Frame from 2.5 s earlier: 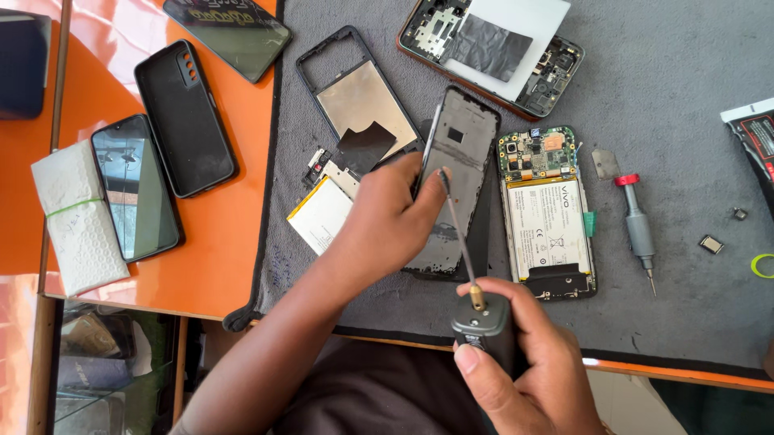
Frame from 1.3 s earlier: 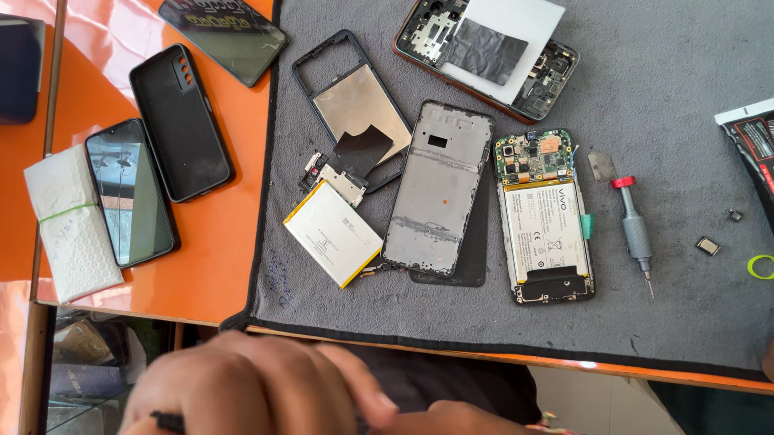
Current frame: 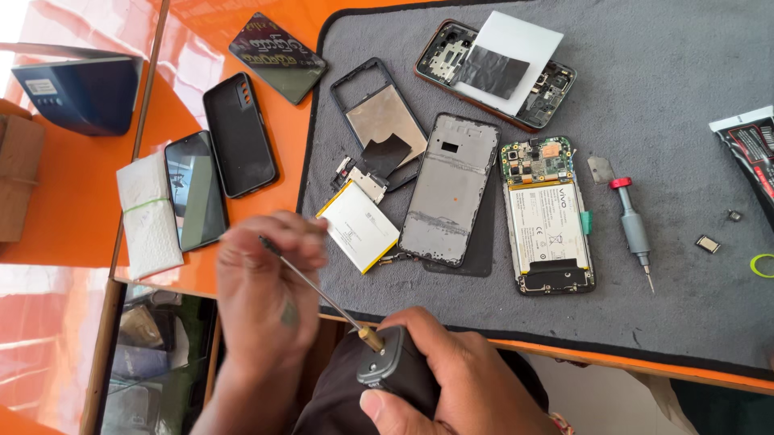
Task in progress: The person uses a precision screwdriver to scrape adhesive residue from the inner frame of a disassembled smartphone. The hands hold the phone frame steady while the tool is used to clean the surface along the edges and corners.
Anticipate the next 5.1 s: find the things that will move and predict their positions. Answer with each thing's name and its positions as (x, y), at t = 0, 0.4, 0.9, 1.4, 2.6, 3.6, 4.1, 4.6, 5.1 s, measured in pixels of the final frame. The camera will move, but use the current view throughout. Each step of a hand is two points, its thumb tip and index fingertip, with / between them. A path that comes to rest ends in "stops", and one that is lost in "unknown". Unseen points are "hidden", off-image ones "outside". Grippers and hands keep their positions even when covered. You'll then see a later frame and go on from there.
black electric rotary tool with thin metal bit: (393, 369) (379, 386) (346, 400) (367, 364) hidden (186, 358) (238, 356) (193, 357) (191, 374)
left hand: (239, 239)/(295, 241) (262, 270)/(292, 303) (154, 297)/(182, 338) (195, 229)/(233, 262) (294, 418)/(300, 403) (271, 369)/(281, 348) (286, 362)/(292, 351) (259, 371)/(267, 354) (248, 381)/(261, 357)
right hand: (367, 399)/(382, 331) (368, 419)/(352, 359) (337, 417)/(331, 375) (340, 401)/(368, 318) outside/(363, 425) (287, 360)/(316, 372) (329, 364)/(368, 359) (330, 367)/(350, 361) (318, 369)/(343, 363)

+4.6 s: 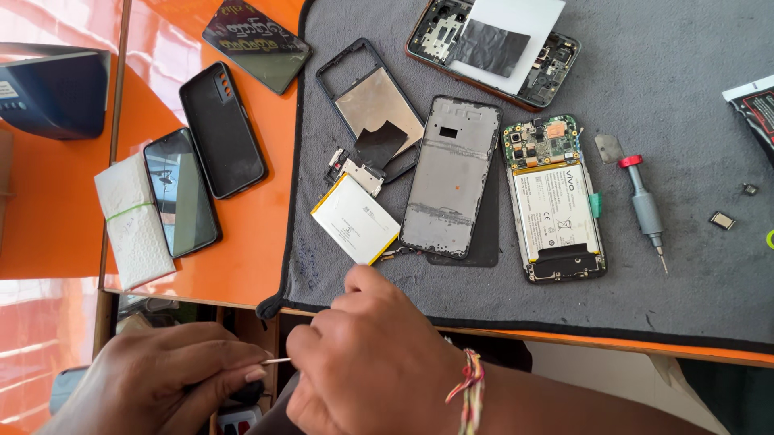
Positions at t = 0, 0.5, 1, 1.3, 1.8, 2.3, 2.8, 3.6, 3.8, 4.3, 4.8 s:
black electric rotary tool with thin metal bit: (169, 377) (171, 393) (226, 412) (276, 425) (313, 371) (297, 336) (331, 372) (239, 392) (237, 391) (257, 340) (247, 219)
left hand: (246, 382)/(254, 364) (236, 392)/(249, 367) (274, 400)/(276, 394) (325, 370)/(329, 385) (309, 280)/(311, 313) (229, 242)/(240, 290) (416, 335)/(409, 353) outside outside (409, 416)/(423, 399) (435, 398)/(430, 385)
right hand: (314, 381)/(336, 373) (304, 381)/(330, 374) (271, 415)/(310, 387) (357, 358)/(368, 364) (641, 229)/(660, 227) (637, 189)/(670, 192) (401, 354)/(433, 336) outside outside (461, 406)/(498, 409) (483, 400)/(514, 415)

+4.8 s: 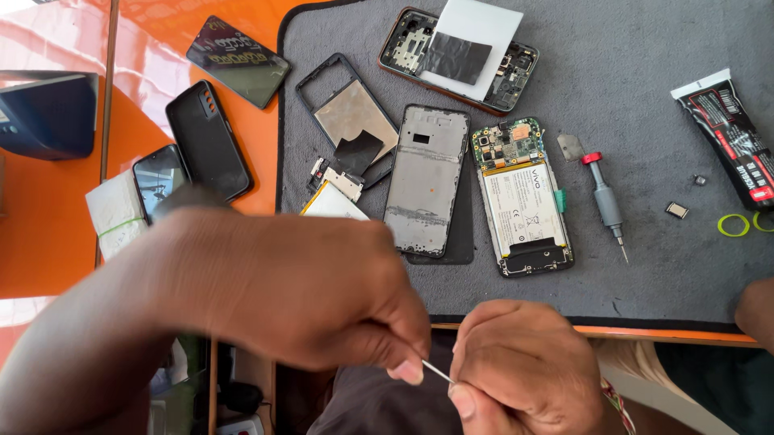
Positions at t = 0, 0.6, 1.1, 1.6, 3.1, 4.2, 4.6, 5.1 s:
gray phone inner frame: (427, 180) (427, 180) (427, 180) (427, 180) (427, 180) (413, 171) (369, 151) (374, 160)
black electric rotary tool with thin metal bit: (224, 217) (317, 259) (406, 331) (469, 298) (487, 298) (512, 313) (507, 297) (457, 302)
left hand: (403, 375)/(402, 366) (345, 111)/(359, 148) (360, 220)/(371, 204) (450, 303)/(427, 277) (165, 318)/(126, 318) (407, 175)/(394, 191) (346, 175)/(391, 133) (265, 148)/(398, 134)
right hand: (457, 381)/(487, 394) (493, 250)/(481, 252) (403, 293)/(402, 317) (434, 295)/(425, 291) (462, 279)/(456, 238) (533, 296)/(493, 257) (494, 291)/(481, 249) (436, 322)/(456, 268)

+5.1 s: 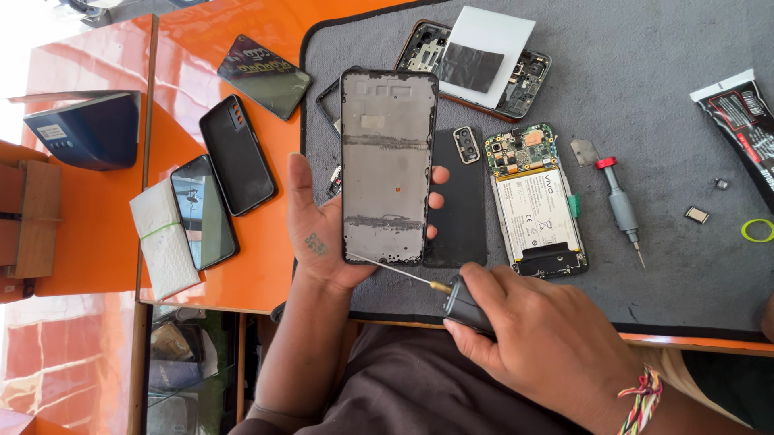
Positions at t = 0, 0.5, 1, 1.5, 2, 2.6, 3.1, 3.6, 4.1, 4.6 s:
gray phone inner frame: (387, 167) (393, 168) (414, 185) (396, 176) (272, 142) (295, 148) (345, 160) (349, 152) (336, 131) (300, 109)
black electric rotary tool with thin metal bit: (474, 308) (476, 304) (474, 311) (471, 320) (447, 339) (423, 334) (408, 321) (427, 315) (429, 315) (435, 322)
left hand: (284, 157)/(412, 140) (281, 147)/(420, 136) (316, 140)/(445, 160) (292, 140)/(424, 154) (187, 225)/(304, 124) (237, 199)/(321, 122) (289, 214)/(370, 130) (302, 186)/(394, 130) (288, 184)/(394, 131) (289, 189)/(396, 135)
right hand: (452, 328)/(473, 273) (459, 334)/(481, 269) (468, 349)/(480, 275) (464, 355)/(476, 283) (426, 363)/(453, 297) (403, 354)/(436, 300) (387, 343)/(414, 274) (400, 344)/(422, 280) (405, 333)/(437, 275) (414, 344)/(448, 286)

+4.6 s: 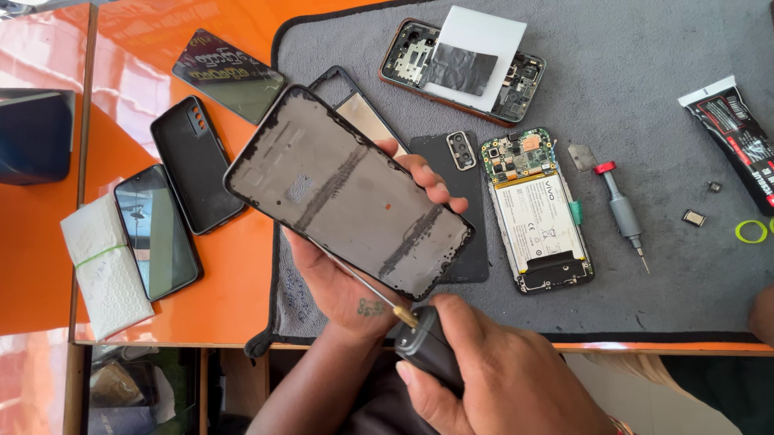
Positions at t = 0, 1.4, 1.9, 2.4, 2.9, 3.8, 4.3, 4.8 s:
gray phone inner frame: (350, 193) (354, 227) (357, 234) (375, 225) (376, 215) (375, 203) (359, 190) (387, 244)
black electric rotary tool with thin metal bit: (431, 348) (409, 373) (409, 359) (417, 331) (412, 325) (424, 333) (487, 313) (527, 259)
left hand: (279, 223)/(390, 161) (321, 246)/(400, 200) (304, 269)/(399, 210) (321, 259)/(417, 206) (322, 252)/(415, 203) (316, 225)/(412, 183) (295, 202)/(375, 161) (242, 228)/(352, 188)
right hand: (411, 374)/(441, 309) (386, 400)/(415, 330) (387, 382)/(417, 317) (393, 355)/(424, 292) (388, 351)/(419, 294) (409, 363)/(405, 318) (463, 314)/(463, 275) (482, 252)/(504, 225)

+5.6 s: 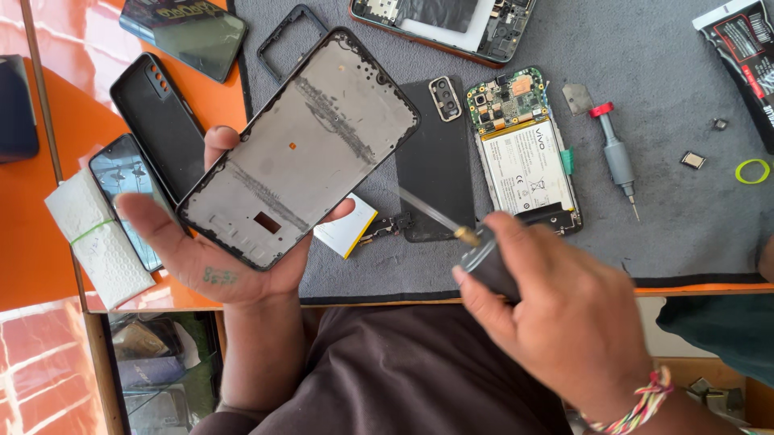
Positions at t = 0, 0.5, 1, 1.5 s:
gray phone inner frame: (299, 149) (285, 142) (294, 162) (310, 211)
black electric rotary tool with thin metal bit: (493, 263) (462, 277) (445, 296) (428, 278)
left hand: (118, 203)/(229, 154) (79, 212)/(228, 156) (90, 234)/(255, 180) (93, 166)/(285, 180)
right hand: (463, 277)/(496, 218) (441, 288)/(465, 224) (436, 333)/(437, 255) (441, 313)/(426, 243)

